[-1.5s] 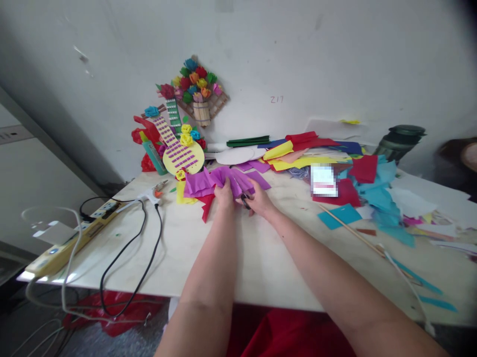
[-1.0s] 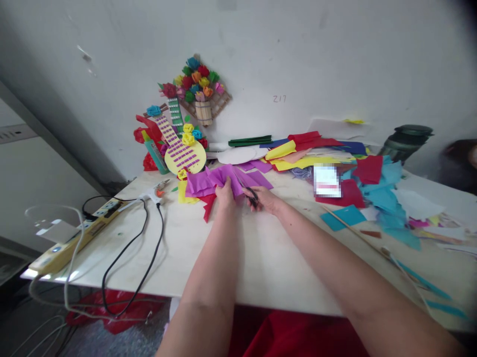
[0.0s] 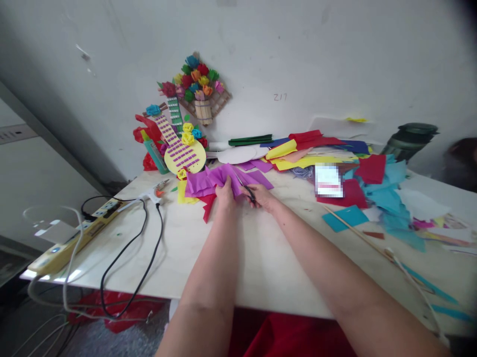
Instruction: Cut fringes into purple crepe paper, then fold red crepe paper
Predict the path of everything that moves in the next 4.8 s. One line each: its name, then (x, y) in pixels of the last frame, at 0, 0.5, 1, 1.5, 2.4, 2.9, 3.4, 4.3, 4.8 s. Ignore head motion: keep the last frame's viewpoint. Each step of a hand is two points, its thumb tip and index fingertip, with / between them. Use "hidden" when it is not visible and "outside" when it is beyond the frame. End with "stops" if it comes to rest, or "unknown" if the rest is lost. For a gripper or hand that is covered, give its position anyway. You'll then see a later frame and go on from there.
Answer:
black-handled scissors: (248, 191) (248, 192) (247, 192) (247, 193) (250, 185) (247, 182) stops
right hand: (238, 188)/(244, 195) (237, 189)/(243, 194) (237, 190)/(242, 194) (236, 194)/(243, 185) stops

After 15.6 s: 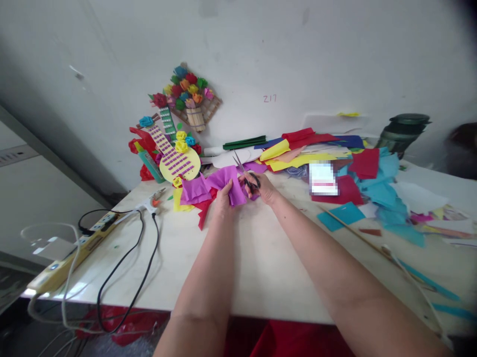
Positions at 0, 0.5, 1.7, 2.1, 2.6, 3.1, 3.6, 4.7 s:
black-handled scissors: (247, 176) hidden (280, 180) (286, 183) stops
purple crepe paper sheet: (229, 184) (226, 183) (228, 183) (235, 184) (243, 180) (241, 182) stops

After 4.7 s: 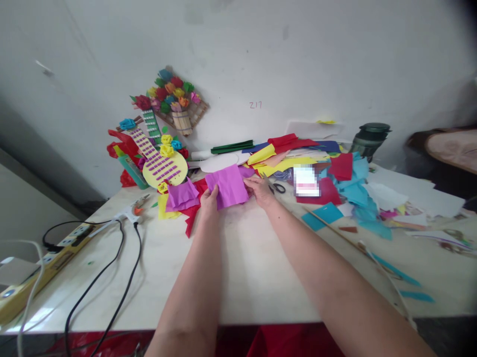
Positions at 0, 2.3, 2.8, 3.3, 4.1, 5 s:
purple crepe paper sheet: (227, 186) (232, 191) (196, 175) (180, 190) stops
purple crepe paper strip: hidden hidden (242, 181) (241, 181) (250, 168) (251, 175)
left hand: (219, 185)/(218, 185) (222, 185)/(220, 192) (183, 176)/(185, 181) (167, 190)/(167, 189) (242, 189)/(232, 188) (239, 197)/(239, 197)
right hand: (243, 180)/(243, 181) (251, 177)/(254, 178) (248, 182)/(251, 179) (247, 182)/(250, 181) (277, 165)/(259, 168) (254, 178)/(263, 166)

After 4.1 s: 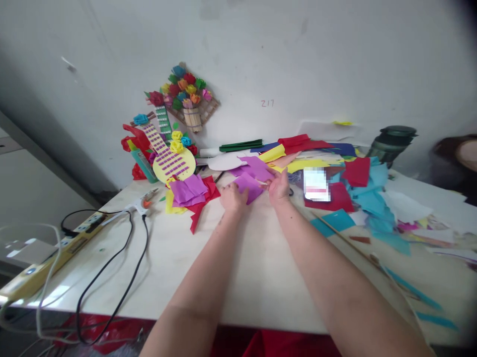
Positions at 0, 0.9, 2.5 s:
purple crepe paper strip: (258, 168) (259, 175) (240, 175)
purple crepe paper piece: (249, 186) (247, 189) (242, 195)
left hand: (248, 189)/(239, 188) (245, 197)/(245, 197) (237, 186)/(236, 182)
right hand: (286, 166)/(267, 168) (262, 179)/(272, 166) (251, 177)/(252, 164)

